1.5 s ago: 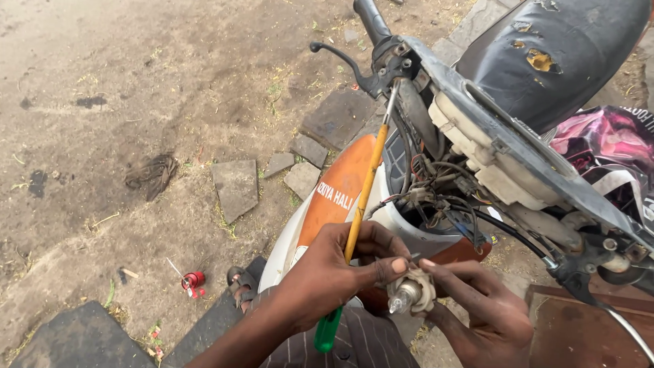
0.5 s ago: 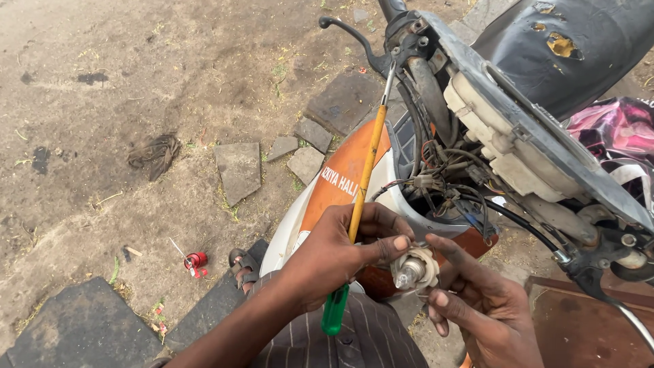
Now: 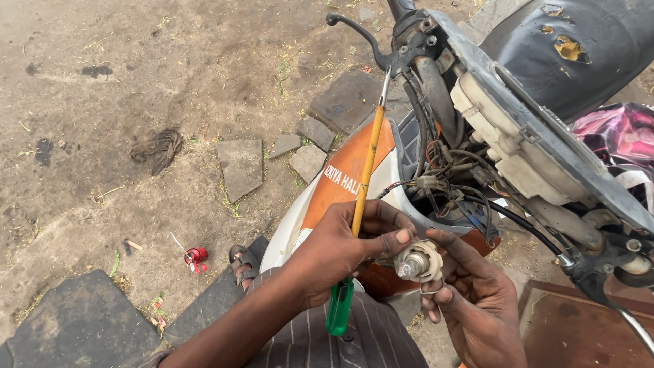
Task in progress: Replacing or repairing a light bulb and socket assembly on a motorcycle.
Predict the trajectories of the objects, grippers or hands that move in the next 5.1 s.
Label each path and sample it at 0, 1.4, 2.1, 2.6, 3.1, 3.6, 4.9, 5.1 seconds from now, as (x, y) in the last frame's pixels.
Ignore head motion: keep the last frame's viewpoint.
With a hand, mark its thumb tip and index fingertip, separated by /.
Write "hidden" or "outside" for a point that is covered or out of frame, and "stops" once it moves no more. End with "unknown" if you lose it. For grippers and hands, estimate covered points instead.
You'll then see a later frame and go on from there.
screwdriver with yellow shaft and green handle: (362, 196) (407, 228) (403, 225) (393, 223) (381, 235) (370, 241) stops
headlight bulb in cream plastic socket: (418, 263) (399, 297) (384, 278) (385, 305) stops
thin metal wire retaining clip: (430, 290) (449, 261) (409, 276) (410, 273) (405, 270) (402, 271) (406, 276) (406, 276)
left hand: (409, 238)/(408, 235) (406, 264)/(414, 265) (415, 296)/(426, 233) (423, 295)/(431, 231) (418, 292)/(430, 240) (416, 290)/(428, 244) (418, 290)/(427, 254) (417, 291)/(427, 253)
right hand: (437, 286)/(435, 235) (449, 275)/(445, 226) (425, 270)/(412, 271) (417, 280)/(400, 278) (411, 281)/(400, 274) (411, 283)/(400, 271) (409, 289)/(400, 273) (412, 289)/(404, 278)

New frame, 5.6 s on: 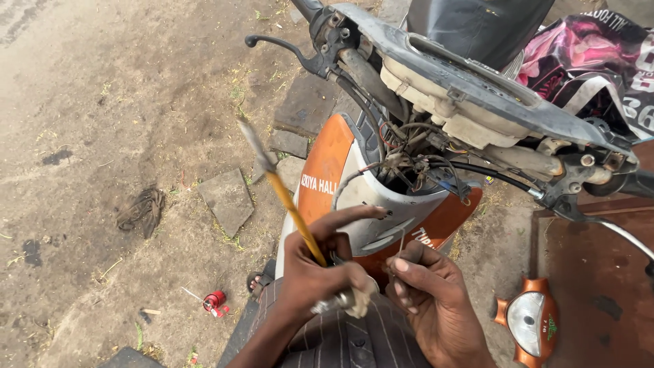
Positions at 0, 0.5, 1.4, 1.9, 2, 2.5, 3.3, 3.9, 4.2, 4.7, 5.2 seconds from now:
screwdriver with yellow shaft and green handle: (298, 220) (303, 215) (336, 197) (347, 198) (345, 198) (332, 190) (323, 216) (324, 215) (324, 214) (323, 213) (338, 210)
headlight bulb in cream plastic socket: (350, 300) (310, 259) (330, 288) (332, 290) (330, 292) (330, 289) (326, 249) (327, 249) (326, 248) (326, 242) (341, 241)
thin metal wire retaining clip: (400, 250) (371, 275) (349, 315) (354, 308) (354, 310) (355, 316) (355, 251) (359, 251) (357, 249) (358, 245) (368, 255)
left hand: (373, 268)/(370, 216) (303, 198)/(327, 221) (351, 219)/(373, 227) (363, 227)/(382, 226) (363, 229)/(381, 226) (352, 225)/(370, 228) (335, 188)/(353, 196) (337, 190)/(351, 194) (333, 185)/(351, 197) (332, 182)/(349, 195) (362, 192)/(369, 199)
right hand: (405, 260)/(404, 262) (382, 274)/(375, 279) (365, 302)/(366, 307) (362, 304)/(365, 302) (363, 305)/(365, 301) (365, 308)/(370, 300) (364, 265)/(361, 258) (371, 259)/(362, 258) (367, 258)/(358, 256) (372, 254)/(361, 251) (362, 281)/(363, 272)

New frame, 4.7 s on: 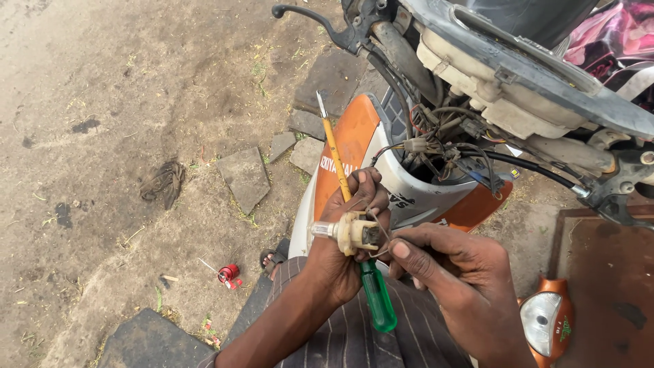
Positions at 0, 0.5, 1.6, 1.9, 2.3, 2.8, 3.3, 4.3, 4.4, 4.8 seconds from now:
screwdriver with yellow shaft and green handle: (348, 202) (365, 199) (366, 204) (368, 201) (372, 200) (375, 197) (356, 194) (360, 213) (349, 216) (362, 204)
headlight bulb in cream plastic socket: (350, 233) (366, 233) (363, 237) (369, 243) (371, 247) (372, 246) (369, 246) (420, 255) (422, 258) (445, 276)
thin metal wire retaining clip: (384, 238) (395, 250) (396, 249) (400, 252) (402, 253) (406, 249) (405, 235) (444, 204) (446, 210) (444, 241)
left hand: (361, 170)/(378, 184) (393, 182)/(399, 189) (393, 181)/(407, 192) (398, 183)/(407, 196) (406, 185)/(409, 200) (407, 186)/(415, 199) (381, 179)/(394, 188) (389, 212)/(397, 204) (402, 222)/(401, 198) (434, 261)/(434, 237)
right hand: (401, 249)/(387, 245) (388, 278)/(389, 267) (397, 274)/(386, 290) (402, 277)/(393, 292) (404, 283)/(393, 289) (401, 276)/(398, 295) (410, 267)/(390, 265) (449, 211)/(433, 217) (447, 219)/(432, 227) (430, 253)/(437, 252)

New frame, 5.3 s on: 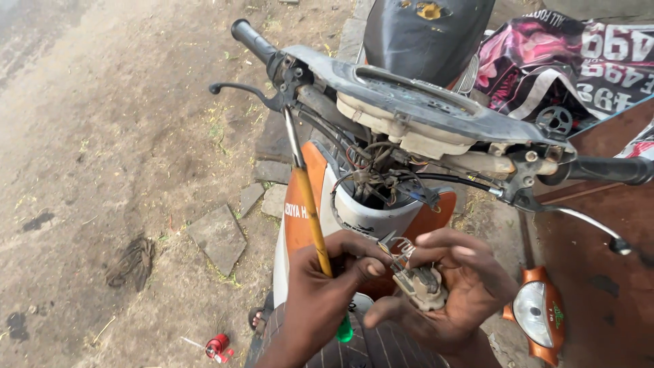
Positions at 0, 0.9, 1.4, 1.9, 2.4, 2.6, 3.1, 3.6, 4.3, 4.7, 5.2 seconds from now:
screwdriver with yellow shaft and green handle: (317, 235) (362, 238) (349, 235) (349, 241) (357, 241) (348, 230) (351, 229) (373, 247) (345, 234) (338, 229) (342, 234)
headlight bulb in cream plastic socket: (422, 287) (406, 293) (393, 278) (416, 273) (426, 274) (429, 277) (423, 277) (427, 280) (422, 259) (419, 257) (419, 266)
thin metal wire retaining clip: (394, 254) (389, 262) (386, 255) (397, 253) (403, 250) (399, 247) (411, 272) (416, 271) (408, 260) stops
left hand: (379, 265)/(382, 261) (381, 255)/(382, 254) (365, 247)/(384, 235) (391, 271)/(385, 244) (393, 288)/(391, 221) (383, 271)/(378, 203) (396, 288)/(403, 210) (400, 290)/(425, 246) (406, 285)/(403, 226) (408, 284)/(394, 221) (405, 290)/(401, 238)
right hand: (372, 322)/(465, 250) (349, 346)/(422, 268) (369, 312)/(409, 248) (406, 289)/(429, 251) (425, 297)/(439, 248) (431, 300)/(440, 251) (421, 301)/(435, 250) (426, 299)/(441, 257) (418, 285)/(438, 237) (427, 281)/(436, 237) (426, 289)/(434, 247)

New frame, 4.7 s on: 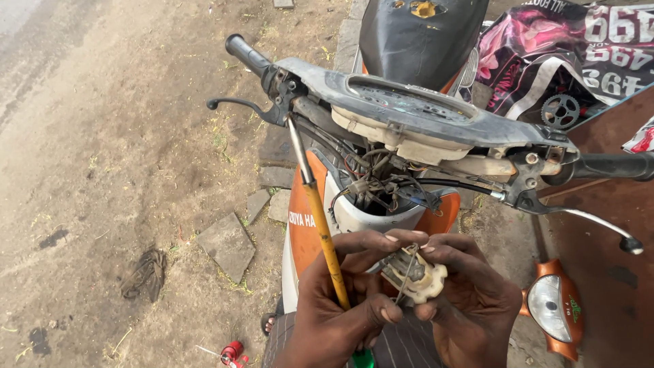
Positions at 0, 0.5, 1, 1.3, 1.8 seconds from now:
screwdriver with yellow shaft and green handle: (329, 250) (335, 254) (333, 253) (342, 247) (353, 258)
headlight bulb in cream plastic socket: (414, 275) (415, 284) (425, 284) stops
left hand: (401, 306)/(386, 240) (399, 312)/(396, 254) (394, 314)/(400, 241) (402, 315)/(411, 239) (398, 305)/(420, 248)
right hand: (424, 299)/(433, 251) (423, 307)/(431, 261) (450, 305)/(445, 262) (453, 303)/(448, 260) (456, 300)/(453, 257)

